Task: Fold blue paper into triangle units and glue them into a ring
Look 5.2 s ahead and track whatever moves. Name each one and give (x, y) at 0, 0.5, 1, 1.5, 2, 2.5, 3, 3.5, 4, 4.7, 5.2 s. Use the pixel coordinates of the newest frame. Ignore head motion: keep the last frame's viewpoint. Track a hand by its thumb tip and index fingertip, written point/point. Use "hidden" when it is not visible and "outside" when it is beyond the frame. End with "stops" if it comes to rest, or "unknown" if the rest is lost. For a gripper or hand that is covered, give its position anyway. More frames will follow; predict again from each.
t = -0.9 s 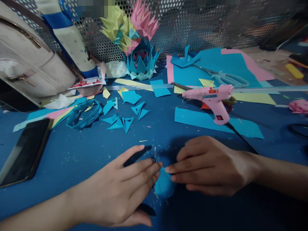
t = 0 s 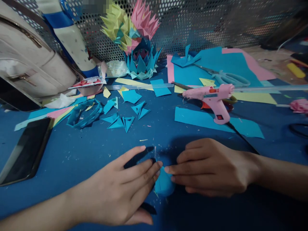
folded blue paper triangle unit: (164, 182) (165, 182) (164, 182) (167, 182) (166, 178) (167, 181) (166, 181) (167, 185) (169, 190) (161, 171) (156, 167)
left hand: (156, 226)/(160, 177) (156, 222)/(160, 177) (156, 223)/(161, 178) outside/(167, 179) (158, 209)/(165, 181) (158, 210)/(163, 188) (153, 206)/(164, 189) (154, 179)/(164, 177) (160, 170)/(164, 172) (151, 160)/(152, 166) (142, 156)/(144, 162)
right hand: (188, 193)/(174, 180) (204, 197)/(177, 184) (199, 198)/(185, 193) (207, 191)/(179, 183) (188, 175)/(170, 170) (187, 174)/(170, 170) (180, 168)/(160, 163) (183, 190)/(170, 179) (190, 193)/(178, 180) (159, 160)/(160, 160) (157, 160)/(154, 158)

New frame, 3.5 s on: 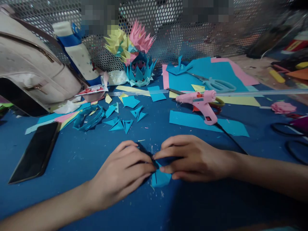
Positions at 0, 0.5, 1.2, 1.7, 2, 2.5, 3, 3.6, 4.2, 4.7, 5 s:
folded blue paper triangle unit: (161, 176) (163, 182) (156, 166) (152, 163) (153, 161) (152, 159) (153, 160) (152, 159) (151, 157) stops
left hand: (149, 170)/(158, 170) (156, 166)/(159, 167) (147, 156)/(148, 162) (140, 154)/(142, 158) (140, 159)/(144, 158) (139, 162)/(144, 156) (143, 180)/(149, 166) (143, 181)/(146, 164) (141, 181)/(148, 166) (140, 181)/(151, 165) (138, 182)/(153, 169)
right hand: (173, 178)/(163, 172) (179, 180)/(171, 173) (154, 157)/(156, 157) (152, 155)/(150, 155) (159, 154)/(150, 155) (160, 153)/(146, 154) (162, 150)/(148, 154) (161, 151)/(146, 152) (161, 161)/(160, 158) (161, 164)/(155, 160) (161, 165)/(156, 160)

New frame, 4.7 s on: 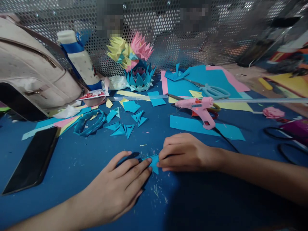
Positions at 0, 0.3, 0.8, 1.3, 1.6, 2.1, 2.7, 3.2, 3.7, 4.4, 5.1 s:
left hand: (144, 188)/(154, 171) (142, 189)/(156, 175) (151, 166)/(154, 166) (150, 165)/(152, 171) (151, 165)/(153, 169) (149, 166)/(155, 171) (149, 165)/(154, 170) (150, 169)/(157, 170) (142, 196)/(155, 183) (149, 191)/(156, 180) (151, 193)/(158, 179)
right hand: (164, 170)/(158, 166) (164, 170)/(159, 166) (163, 169)/(159, 166) (164, 173)/(158, 167) (162, 172)/(158, 168) (168, 171)/(163, 174) (166, 170)/(160, 170) (169, 177)/(160, 169) (170, 175)/(159, 171) (169, 165)/(157, 162) (167, 162)/(162, 160)

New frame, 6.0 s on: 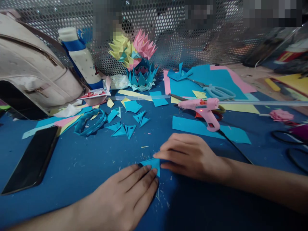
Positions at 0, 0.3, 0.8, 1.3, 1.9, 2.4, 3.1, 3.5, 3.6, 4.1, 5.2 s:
folded blue paper triangle unit: (153, 165) (153, 166) (154, 165) (154, 165) (156, 164) (158, 160) (148, 123) stops
small blue paper square: (133, 107) (133, 107) (133, 107) (133, 107) (133, 107) (133, 107) (134, 107) (133, 102) (133, 98) (157, 163) (162, 170)
left hand: (148, 201)/(159, 184) (150, 199)/(160, 183) (150, 195)/(159, 180) (153, 190)/(158, 180) (154, 168)/(150, 160) (158, 156)/(155, 158) (136, 104)/(136, 97) (132, 97)/(131, 91) (132, 95)/(129, 93) (153, 166)/(155, 164) (158, 167)/(159, 155)
right hand: (163, 165)/(159, 159) (162, 165)/(155, 161) (165, 165)/(159, 159) (165, 169)/(161, 163) (164, 169)/(160, 162) (167, 160)/(166, 159) (174, 177)/(170, 176) (175, 182)/(170, 180) (173, 175)/(169, 176) (162, 162)/(166, 161) (158, 157)/(165, 160)

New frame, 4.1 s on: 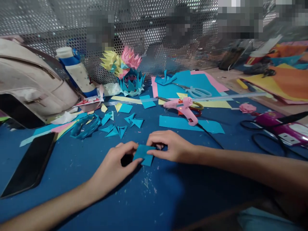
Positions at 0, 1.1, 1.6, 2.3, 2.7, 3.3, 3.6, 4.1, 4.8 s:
small blue paper square: (145, 155) (150, 161) (144, 154) (146, 149) stops
left hand: (140, 156)/(142, 154) (145, 157)/(146, 147) (136, 151)/(142, 142) (139, 167)/(149, 156) (134, 157)/(146, 151) (133, 158)/(147, 155) (135, 159)/(148, 155) (136, 159)/(147, 151) (140, 151)/(142, 139)
right hand: (147, 152)/(152, 152) (145, 149)/(151, 151) (150, 147)/(159, 151) (149, 143)/(149, 140) (150, 157)/(148, 142) (148, 165)/(145, 145) (148, 165)/(143, 142) (147, 161)/(143, 143) (144, 156)/(144, 141)

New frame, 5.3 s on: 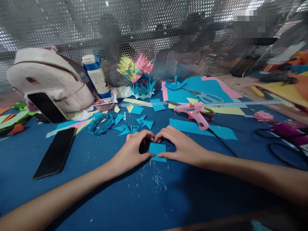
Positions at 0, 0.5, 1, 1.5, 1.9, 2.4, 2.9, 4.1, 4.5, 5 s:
small blue paper square: (158, 152) (157, 151) (160, 154) (164, 158) (162, 161) (160, 160) (162, 158) (157, 163) (158, 158) (157, 156)
left hand: (152, 153)/(155, 140) (151, 155)/(156, 148) (151, 154)/(155, 158) (160, 166)/(161, 168) (154, 164)/(160, 163) (154, 162)/(156, 163) (151, 162)/(157, 162) (155, 153)/(163, 163) (151, 160)/(159, 159) (148, 162)/(156, 163)
right hand: (156, 155)/(156, 144) (157, 157)/(157, 148) (167, 145)/(161, 155) (160, 151)/(158, 151) (164, 160)/(163, 161) (168, 166)/(161, 165) (166, 155)/(165, 159) (162, 167)/(160, 157) (164, 157)/(164, 158) (155, 151)/(162, 153)

